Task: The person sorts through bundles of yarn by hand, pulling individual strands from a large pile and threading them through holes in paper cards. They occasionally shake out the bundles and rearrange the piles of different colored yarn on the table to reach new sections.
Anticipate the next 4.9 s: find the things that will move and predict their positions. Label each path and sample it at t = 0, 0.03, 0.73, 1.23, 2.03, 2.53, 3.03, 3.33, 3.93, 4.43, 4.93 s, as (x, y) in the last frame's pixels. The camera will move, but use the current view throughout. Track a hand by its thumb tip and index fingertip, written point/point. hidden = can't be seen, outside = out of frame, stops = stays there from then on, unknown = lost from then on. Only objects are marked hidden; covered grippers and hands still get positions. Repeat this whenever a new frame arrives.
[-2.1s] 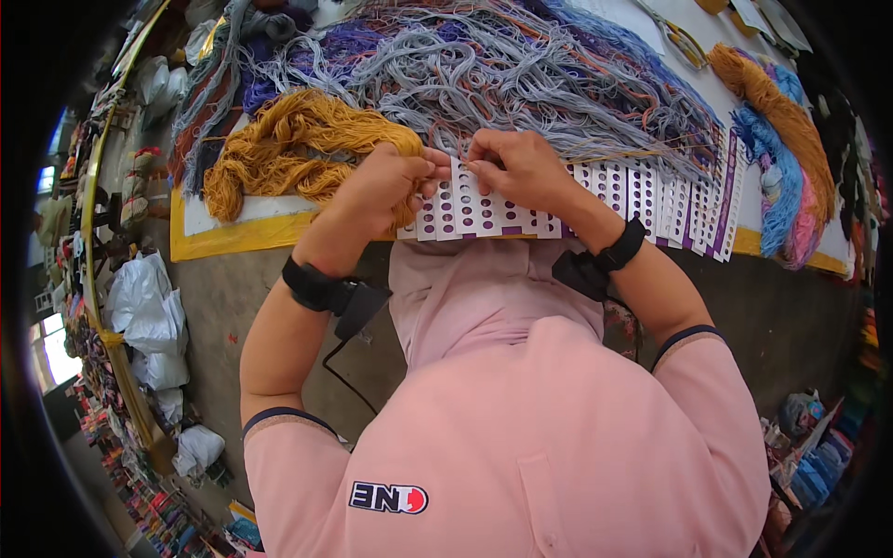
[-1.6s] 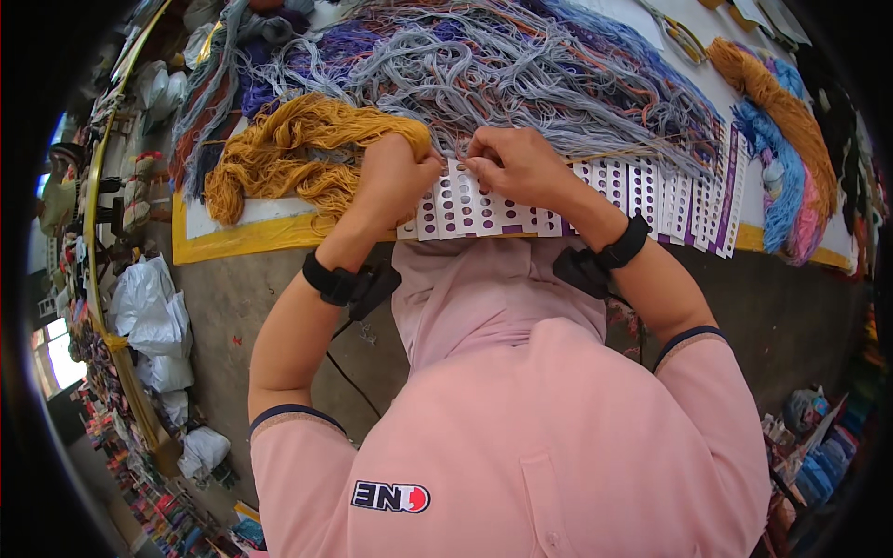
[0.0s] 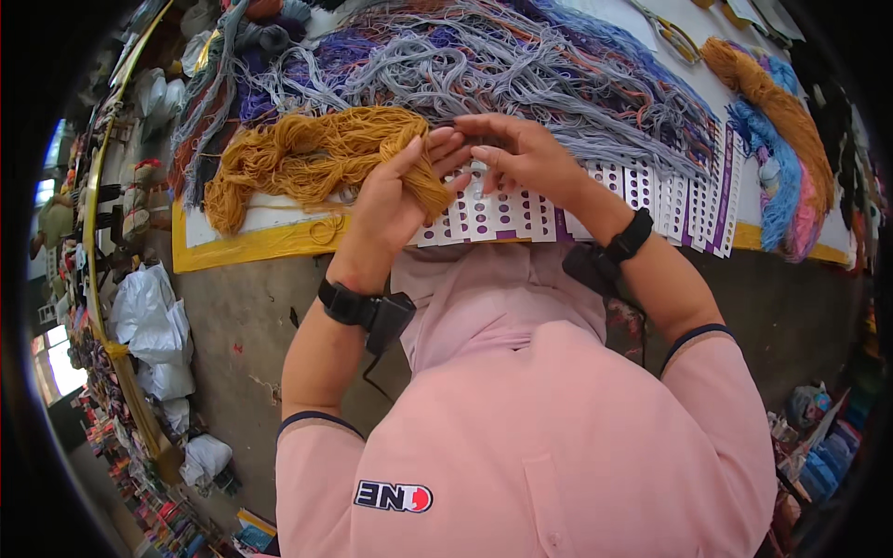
mustard yellow yarn bundle: (321, 153) (321, 153) (321, 155) (321, 155) (254, 157) (325, 165) (318, 162) (318, 161) (288, 159) (329, 149) (328, 147)
left hand: (412, 136)/(448, 132) (414, 137)/(450, 131) (428, 154)/(444, 134) (426, 155)/(441, 137) (324, 121)/(335, 126) (460, 173)/(469, 173) (452, 160)/(457, 164) (439, 152)/(448, 150) (231, 101)/(242, 96) (426, 140)/(464, 135) (409, 138)/(429, 144)
right hand: (476, 162)/(458, 138) (475, 162)/(460, 141) (451, 176)/(450, 183) (450, 184)/(449, 184) (686, 139)/(677, 129) (493, 170)/(496, 168) (489, 175)/(496, 171) (487, 176)/(491, 177) (488, 173)/(489, 179) (485, 163)/(486, 161) (476, 157)/(469, 165)

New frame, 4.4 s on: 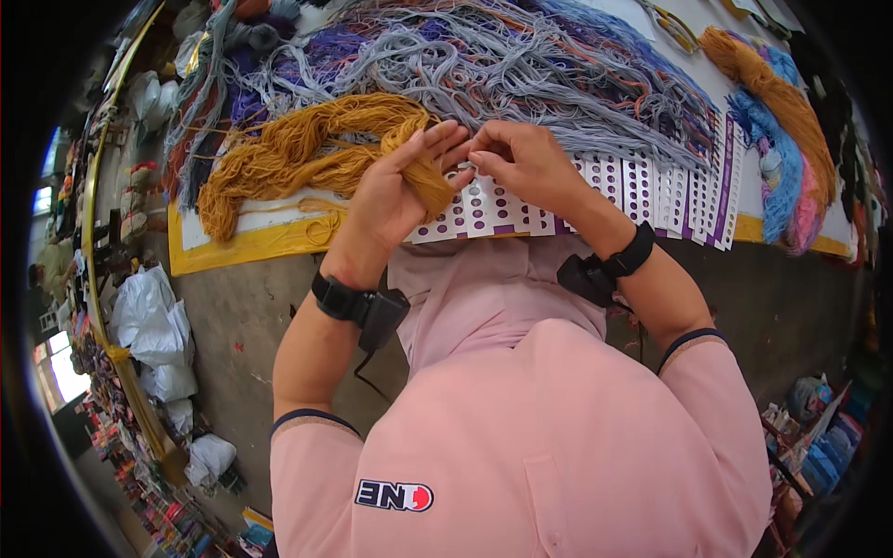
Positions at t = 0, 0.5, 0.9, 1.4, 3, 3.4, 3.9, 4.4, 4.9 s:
mustard yellow yarn bundle: (321, 146) (319, 145) (251, 172) (334, 150) (310, 147) (296, 127) (337, 144) stops
left hand: (419, 135)/(457, 129) (401, 134)/(421, 138) (150, 160)/(154, 143) (492, 166)/(492, 174) (408, 110)/(407, 116) (391, 95)/(420, 95) (440, 132)/(475, 125) (450, 137)/(483, 128) (460, 145)/(471, 137)
right hand: (479, 156)/(480, 155) (469, 151)/(463, 160) (825, 210)/(822, 195) (515, 155)/(518, 155) (514, 155)/(515, 168) (506, 165)/(504, 170) (479, 161)/(481, 171) (472, 148)/(466, 154) (487, 149)/(486, 156)

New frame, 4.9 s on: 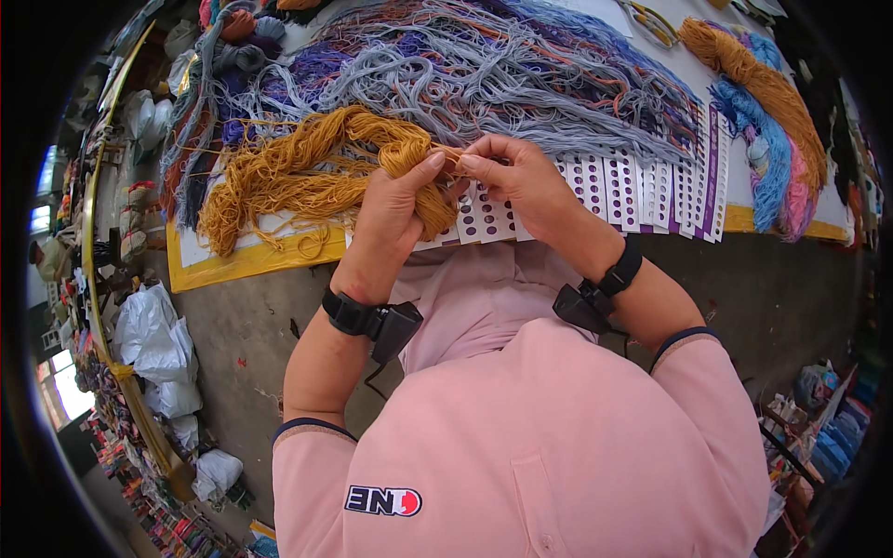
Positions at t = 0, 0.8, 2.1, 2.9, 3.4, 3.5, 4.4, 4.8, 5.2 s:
mustard yellow yarn bundle: (318, 165) (266, 188) (329, 161) (337, 161) (332, 161) (333, 160) (343, 151) stops
left hand: (438, 156)/(449, 148) (205, 133)/(213, 128) (479, 158)/(484, 162) (437, 127)/(475, 125) (433, 136)/(469, 132) (422, 128)/(455, 125) (481, 162)/(494, 169) (504, 176)/(504, 179) (486, 155)/(491, 159)
right hand: (464, 158)/(464, 165) (797, 181)/(799, 172) (510, 174)/(517, 175) (502, 168)/(504, 168) (479, 176)/(480, 183) (489, 178)/(490, 185) (530, 172)/(532, 173) (525, 171)/(526, 170) (524, 180)/(531, 175)

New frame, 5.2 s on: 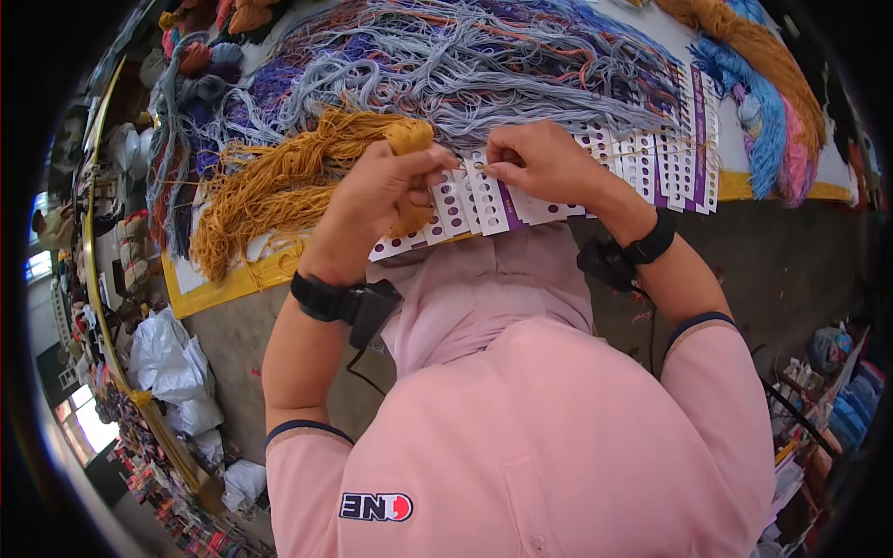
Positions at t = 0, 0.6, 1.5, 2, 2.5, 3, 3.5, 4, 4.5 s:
mustard yellow yarn bundle: (304, 174) (233, 176) (299, 184) (302, 182) (252, 194) (325, 168) (326, 166) (320, 170) (266, 178)
left hand: (443, 149)/(451, 152) (159, 133)/(172, 123) (414, 143)/(441, 131) (421, 160)/(429, 135) (182, 156)/(198, 135) (500, 161)/(496, 169) (492, 161)/(491, 166) (492, 148)/(494, 156) (245, 96)/(261, 90)
right hand: (490, 169)/(498, 163) (489, 163)/(492, 170) (452, 165)/(454, 172) (477, 152)/(471, 157) (813, 149)/(805, 145) (522, 147)/(522, 148) (514, 152)/(516, 149) (516, 152)/(517, 152) (517, 159)/(518, 160)

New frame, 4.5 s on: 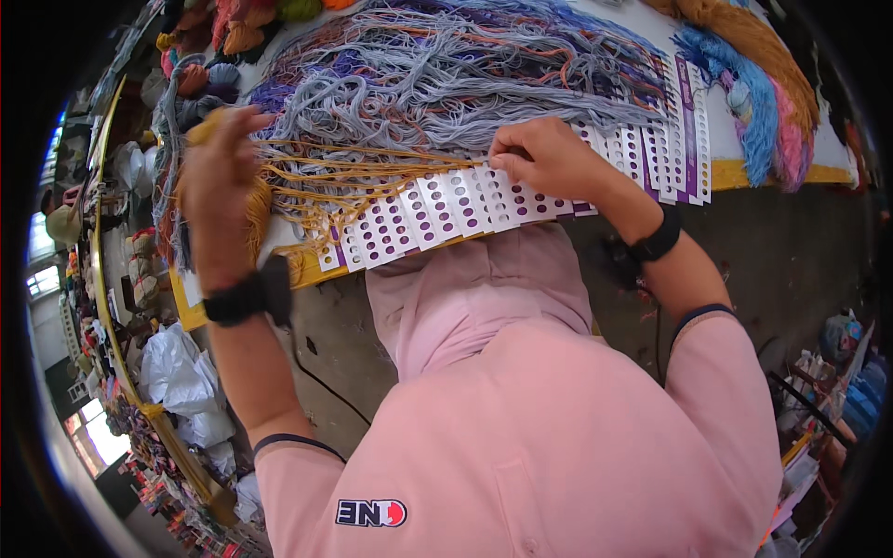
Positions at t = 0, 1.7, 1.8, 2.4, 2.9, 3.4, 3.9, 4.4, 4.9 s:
mustard yellow yarn bundle: (255, 202) (313, 184) (314, 184) (311, 179) (301, 181) (267, 184) (286, 189) (306, 196) (296, 194)
white and purple perforated card: hidden (530, 185) (531, 185) (531, 189) (533, 188) (394, 162) (456, 201) (491, 191) (532, 194)
left hand: (229, 125)/(244, 118) (482, 162)/(490, 162) (485, 165)/(491, 163) (477, 166)/(474, 166) (435, 132)/(439, 133) (251, 126)/(261, 123) (409, 210)/(406, 203) (468, 212)/(463, 207) (424, 153)/(431, 162)
right hand: (496, 164)/(497, 165) (514, 152)/(519, 152) (513, 152)/(518, 151) (514, 150)/(517, 145) (516, 155)/(517, 153) (515, 157)/(518, 156) (526, 127)/(525, 140) (530, 125)/(528, 141) (517, 142)/(527, 154)

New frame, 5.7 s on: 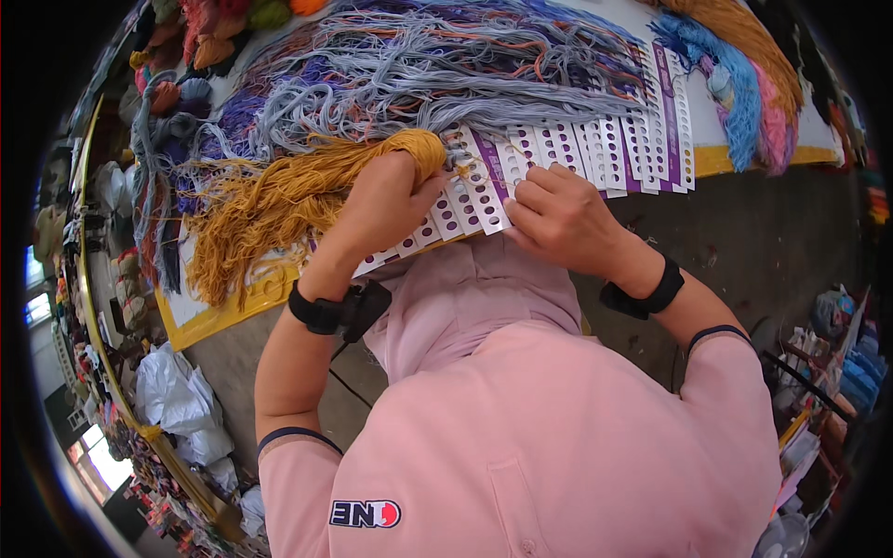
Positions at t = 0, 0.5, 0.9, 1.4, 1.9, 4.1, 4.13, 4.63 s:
mustard yellow yarn bundle: (293, 193) (303, 189) (229, 223) (297, 191) (271, 170) (339, 66) stops
white and purple perforated card: (491, 177) (496, 173) (496, 170) (505, 167) (505, 166) (520, 185) stops
left hand: (430, 188)/(423, 179) (266, 177)/(277, 177) (160, 174)/(167, 168) (453, 167)/(446, 161) (239, 131)/(237, 130) (431, 94)/(471, 91) (429, 97)/(469, 93) (430, 110)/(460, 100)
right hand: (523, 223)/(535, 221) (522, 226)/(532, 227) (524, 226)/(537, 229) (535, 225)/(545, 229) (530, 225)/(537, 230) (455, 134)/(459, 140) (458, 132)/(460, 138) (470, 139)/(469, 145)

